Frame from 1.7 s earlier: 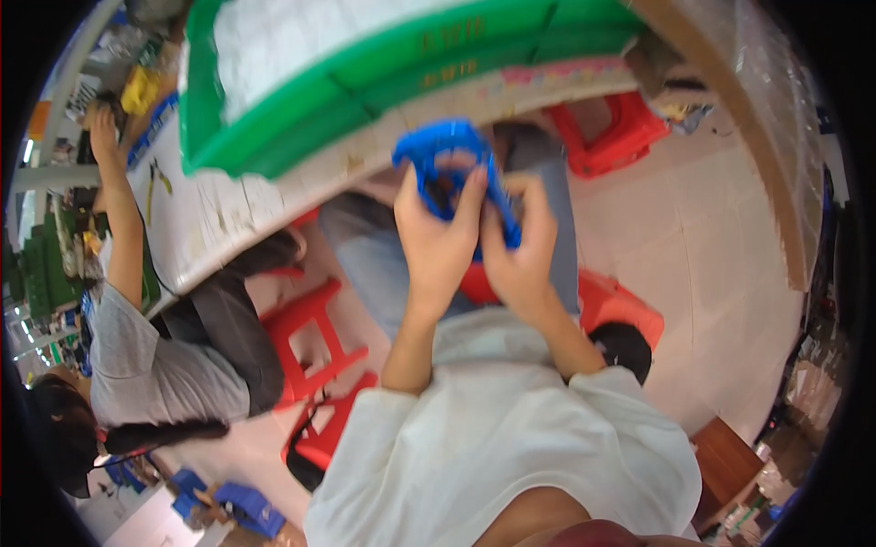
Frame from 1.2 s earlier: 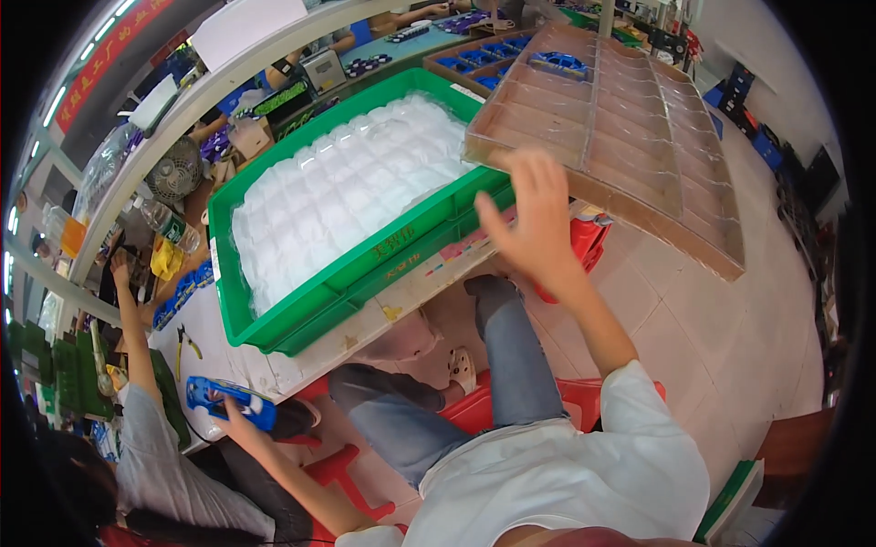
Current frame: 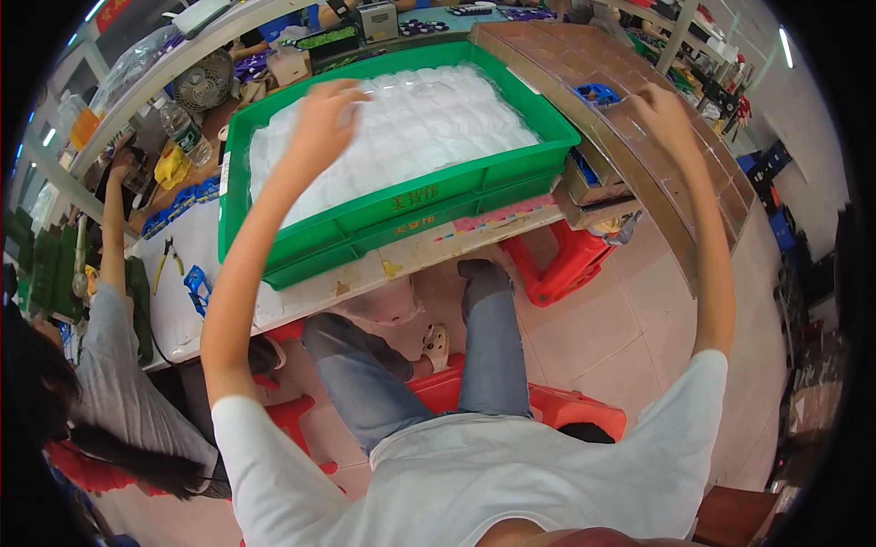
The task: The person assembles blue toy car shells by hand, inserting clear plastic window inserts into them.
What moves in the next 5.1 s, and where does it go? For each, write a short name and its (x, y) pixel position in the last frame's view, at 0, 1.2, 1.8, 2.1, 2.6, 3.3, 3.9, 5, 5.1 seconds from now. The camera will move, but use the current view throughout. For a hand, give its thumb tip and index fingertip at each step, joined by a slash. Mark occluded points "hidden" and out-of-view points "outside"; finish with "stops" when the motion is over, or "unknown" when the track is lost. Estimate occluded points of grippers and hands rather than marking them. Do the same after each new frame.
blue toy car shell: (597, 94) (602, 232) (492, 320) (492, 320) (482, 314) (486, 315) (488, 317) (478, 318) (479, 317)
clear plastic window insert: hidden (436, 236) (471, 336) (472, 345) (476, 335) (483, 344) (488, 349) (479, 333) (481, 333)
left hand: (354, 107)/(365, 98) (387, 235)/(397, 217) (438, 337)/(441, 316) (441, 360)/(445, 341) (454, 370)/(463, 357) (463, 376)/(473, 366) (469, 383)/(488, 378) (459, 377)/(481, 363) (458, 376)/(480, 363)
right hand: (636, 96)/(641, 94) (662, 233)/(636, 194) (522, 311)/(480, 310) (517, 310)/(475, 310) (516, 301)/(474, 304) (522, 304)/(476, 306) (523, 305)/(473, 310) (514, 306)/(469, 308) (516, 305)/(470, 308)

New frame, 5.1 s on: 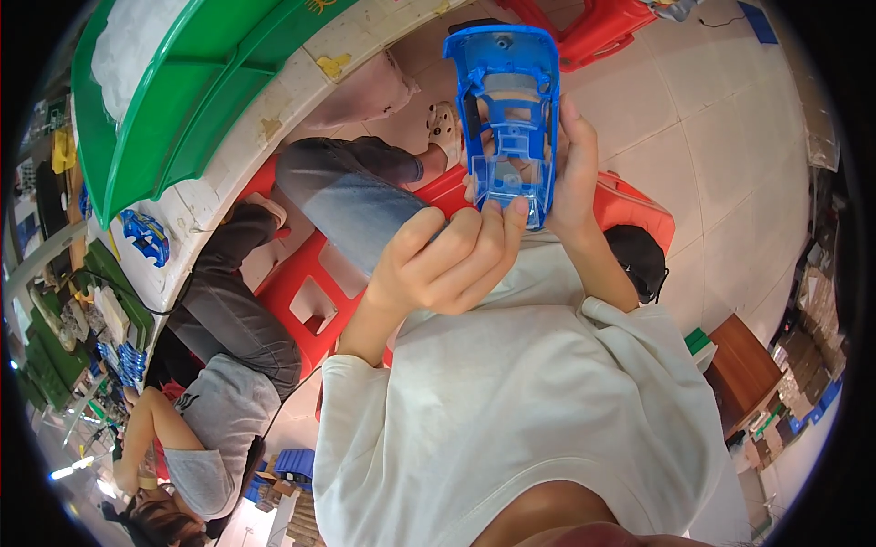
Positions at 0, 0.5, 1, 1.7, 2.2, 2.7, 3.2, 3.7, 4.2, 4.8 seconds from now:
blue toy car shell: (509, 123) (521, 116) (511, 121) (512, 121) (516, 123) (510, 131) (516, 111) (501, 111) (494, 118) (465, 141)
clear plastic window insert: (513, 144) (523, 163) (518, 147) (515, 132) (517, 122) (510, 130) (512, 107) (501, 105) (494, 114) (467, 130)
left hand: (485, 222)/(520, 205) (490, 232)/(524, 217) (490, 228)/(520, 207) (497, 201)/(525, 188) (533, 213)/(526, 154) (538, 208)/(520, 136) (520, 214)/(514, 155) (525, 215)/(506, 147) (516, 209)/(496, 150) (520, 204)/(469, 125)
right hand: (573, 92)/(484, 98) (580, 87)/(481, 93) (575, 92)/(476, 100) (573, 90)/(487, 98) (602, 105)/(524, 81) (576, 104)/(485, 94) (585, 79)/(469, 74) (576, 80)/(461, 76) (543, 87)/(466, 82) (524, 99)/(448, 102)

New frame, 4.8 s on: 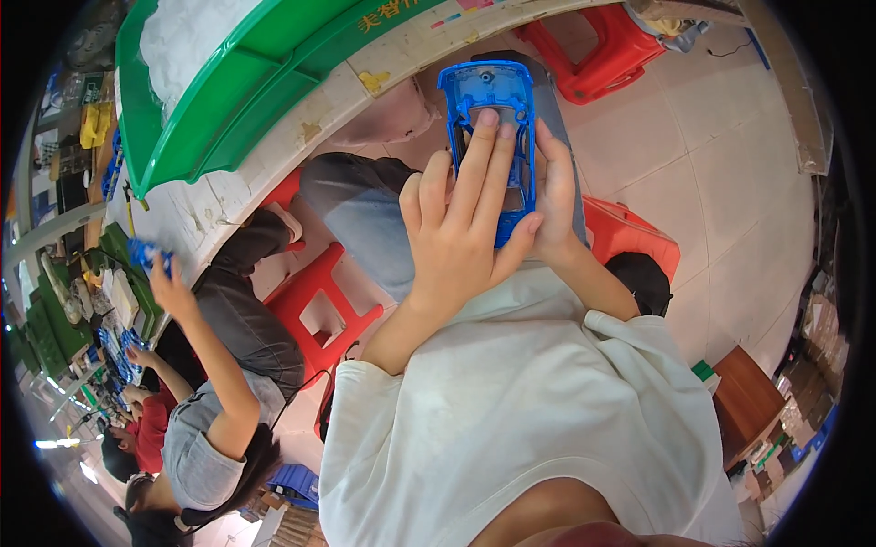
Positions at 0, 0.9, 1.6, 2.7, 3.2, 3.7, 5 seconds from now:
blue toy car shell: (491, 148) (182, 234) (163, 235) stops
cardboard tray with dividers: hidden hidden hidden (704, 74) (638, 81) (637, 94) (637, 94)
left hand: (535, 210)/(494, 137) (203, 244)/(198, 242) (139, 164)/(119, 150) (674, 130)/(659, 105) (591, 133)/(567, 110) (658, 110)/(656, 94) (679, 537)/(779, 466)
right hand: (541, 119)/(476, 118) (578, 93)/(552, 59) (791, 112)/(770, 82) (641, 150)/(630, 137) (687, 78)/(664, 71) (756, 35)/(755, 24) unknown

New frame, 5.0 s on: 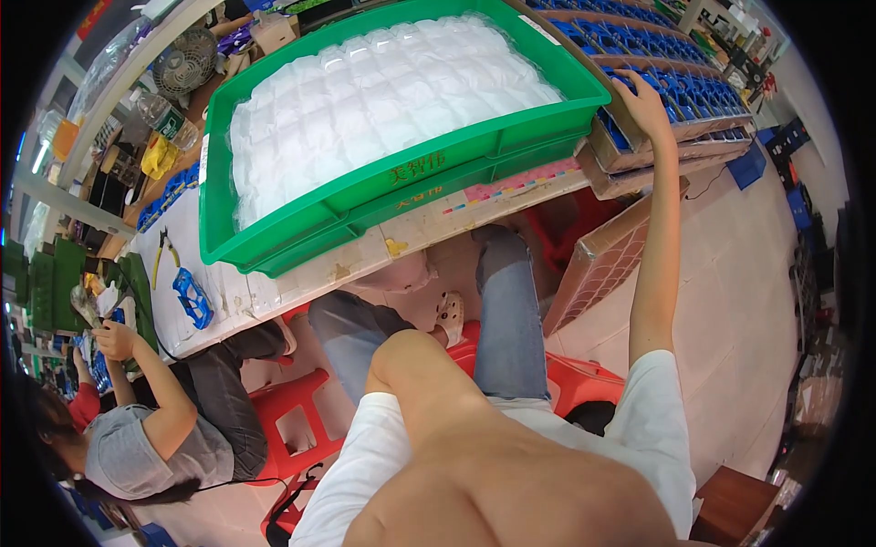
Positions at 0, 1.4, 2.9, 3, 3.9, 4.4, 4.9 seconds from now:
blue toy car shell: (626, 86) (634, 80) (554, 305) (553, 306) (573, 313) (573, 312) (573, 304)
clear plastic window insert: hidden hidden (501, 306) (501, 308) (492, 294) (506, 277) (515, 257)
left hand: (549, 468)/(585, 417) (340, 68)/(319, 68) (462, 341)/(477, 332) (463, 341)/(478, 333) (453, 315)/(456, 299) (473, 283)/(478, 284) (467, 262)/(463, 232)
right hand: (617, 79)/(619, 70) (621, 80)/(649, 69) (591, 271)/(533, 263) (589, 272)/(529, 265) (623, 311)/(553, 259) (609, 304)/(543, 266) (609, 294)/(555, 251)

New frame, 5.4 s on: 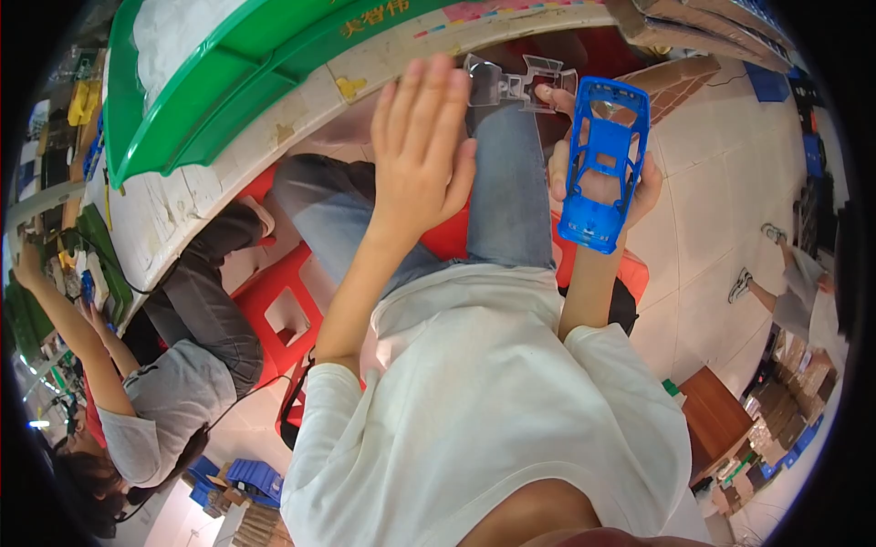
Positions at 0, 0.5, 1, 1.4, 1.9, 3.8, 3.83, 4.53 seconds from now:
blue toy car shell: (604, 164) (547, 170) (514, 191) (509, 186) (529, 146) (519, 141) (518, 141) (517, 148)
clear plastic window insert: (517, 85) (483, 100) (445, 154) (435, 148) (435, 123) (527, 160) stops
left hand: (463, 139)/(460, 74) (449, 125)/(474, 82) (436, 162)/(489, 149) (430, 161)/(458, 139) (426, 173)/(430, 164) (506, 238)/(538, 229) stops
right hand: (660, 150)/(577, 83) (576, 184)/(531, 113) (531, 212)/(497, 150) (526, 193)/(488, 139) (552, 146)/(541, 109) (470, 180)/(577, 158) (468, 180)/(576, 159) (527, 194)/(577, 168)

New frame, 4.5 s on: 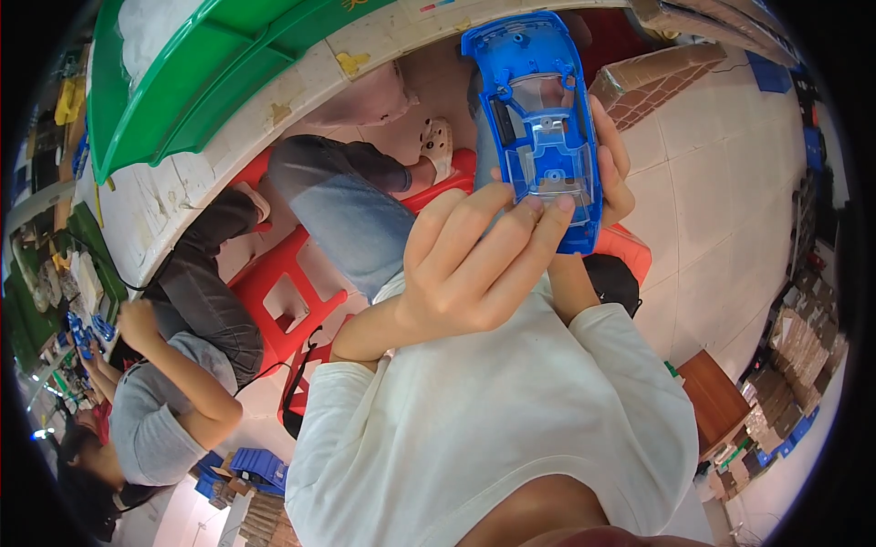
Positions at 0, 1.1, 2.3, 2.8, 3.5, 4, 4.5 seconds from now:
blue toy car shell: (539, 129) (442, 121) (444, 123) (443, 125) (384, 148) (181, 221) (149, 163)
clear plastic window insert: (549, 137) (452, 122) (451, 125) (449, 125) (383, 154) hidden hidden
left hand: (530, 219)/(558, 210) (435, 113)/(426, 80) (444, 113)/(434, 94) (440, 119)/(438, 99) (400, 143)/(377, 126) (166, 209)/(158, 189) (141, 160)/(145, 165)
right hand: (550, 177)/(602, 152) (437, 201)/(502, 100) (472, 129)/(481, 130) (474, 149)/(472, 135) (424, 175)/(437, 153) (510, 163)/(503, 101) unknown

